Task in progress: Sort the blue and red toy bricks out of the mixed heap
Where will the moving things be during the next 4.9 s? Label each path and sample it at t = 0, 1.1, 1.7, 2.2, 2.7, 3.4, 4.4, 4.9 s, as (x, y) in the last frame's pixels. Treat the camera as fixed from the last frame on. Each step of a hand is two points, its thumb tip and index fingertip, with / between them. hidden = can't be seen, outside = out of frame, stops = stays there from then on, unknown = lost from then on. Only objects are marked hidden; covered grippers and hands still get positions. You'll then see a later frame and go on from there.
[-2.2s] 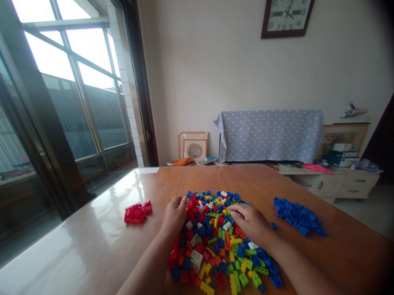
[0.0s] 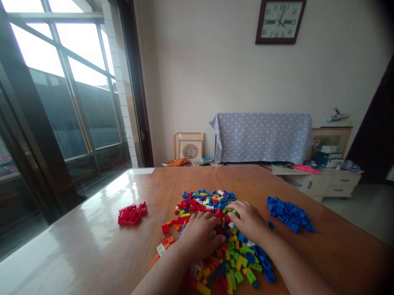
heap of mixed-colour toy bricks: (217, 238) (208, 232) (203, 235) (211, 227) (209, 227) (212, 219) stops
left hand: (226, 239)/(224, 227) (161, 192)/(166, 194) (145, 191)/(150, 191) (154, 192)/(160, 193) (170, 199)/(175, 202) (223, 228)/(216, 210) (243, 273)/(235, 225) (245, 274)/(236, 228)
right hand: (231, 213)/(227, 210) (187, 259)/(183, 236) outside/(143, 264) (162, 244)/(163, 240) (201, 270)/(204, 240) (219, 263)/(219, 223) (239, 205)/(240, 202) (247, 200)/(244, 197)

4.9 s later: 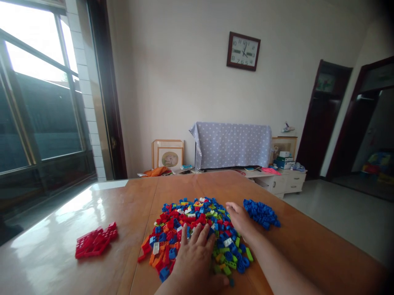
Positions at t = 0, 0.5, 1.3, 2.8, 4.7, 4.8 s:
left hand: (230, 285)/(219, 236) (230, 279)/(221, 236) (231, 269)/(226, 245) (200, 237)/(200, 222) (106, 224)/(118, 217) (109, 222)/(120, 217)
right hand: (228, 206)/(225, 203) (235, 203)/(231, 198) (232, 207)/(229, 208) (210, 244)/(209, 234) (219, 219)/(217, 216) (219, 219)/(217, 216)

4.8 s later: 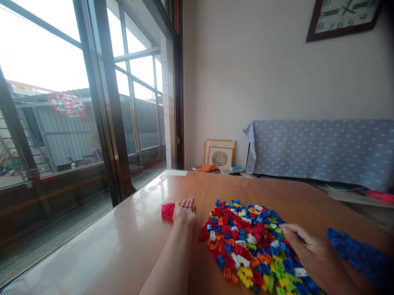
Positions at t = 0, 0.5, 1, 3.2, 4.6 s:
left hand: (180, 198)/(186, 197) (208, 198)/(210, 201) unknown

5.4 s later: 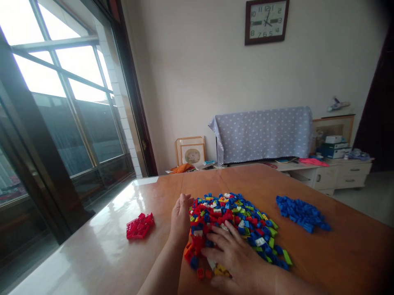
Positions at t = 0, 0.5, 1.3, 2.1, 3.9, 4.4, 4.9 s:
red toy brick: hidden hidden hidden (220, 216) (168, 213) (147, 221) (147, 221)
left hand: (183, 195)/(192, 197) (197, 204)/(201, 212) (220, 236)/(229, 225) (218, 219)/(222, 213) (164, 207)/(168, 207) (156, 215)/(162, 212) (162, 210)/(166, 210)
right hand: (215, 286)/(201, 252) (230, 228)/(225, 217) (242, 213)/(236, 211) (245, 212)/(237, 206) (240, 215)/(236, 214) stops

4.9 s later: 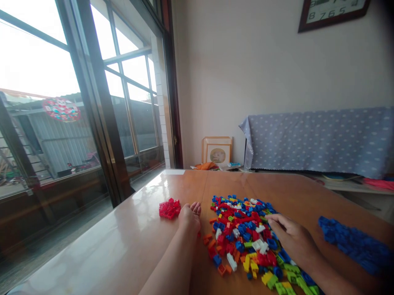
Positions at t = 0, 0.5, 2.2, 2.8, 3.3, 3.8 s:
left hand: (190, 198)/(192, 199) (227, 223)/(225, 217) (243, 229)/(240, 218) (241, 225)/(241, 219) (237, 225)/(248, 218) (241, 224)/(244, 227)

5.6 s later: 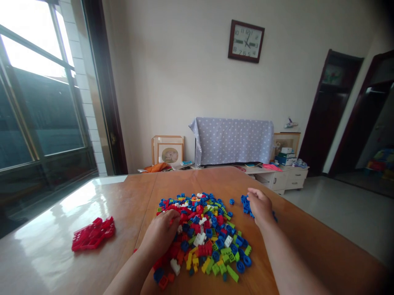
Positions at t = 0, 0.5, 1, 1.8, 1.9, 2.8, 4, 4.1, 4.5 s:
left hand: (179, 218)/(181, 221) (180, 217)/(181, 220) (179, 216)/(181, 218) (174, 223)/(179, 219) (176, 225)/(182, 221) (195, 219)/(191, 220) (186, 215)/(184, 215) (186, 215)/(184, 215) (182, 213)/(181, 213)

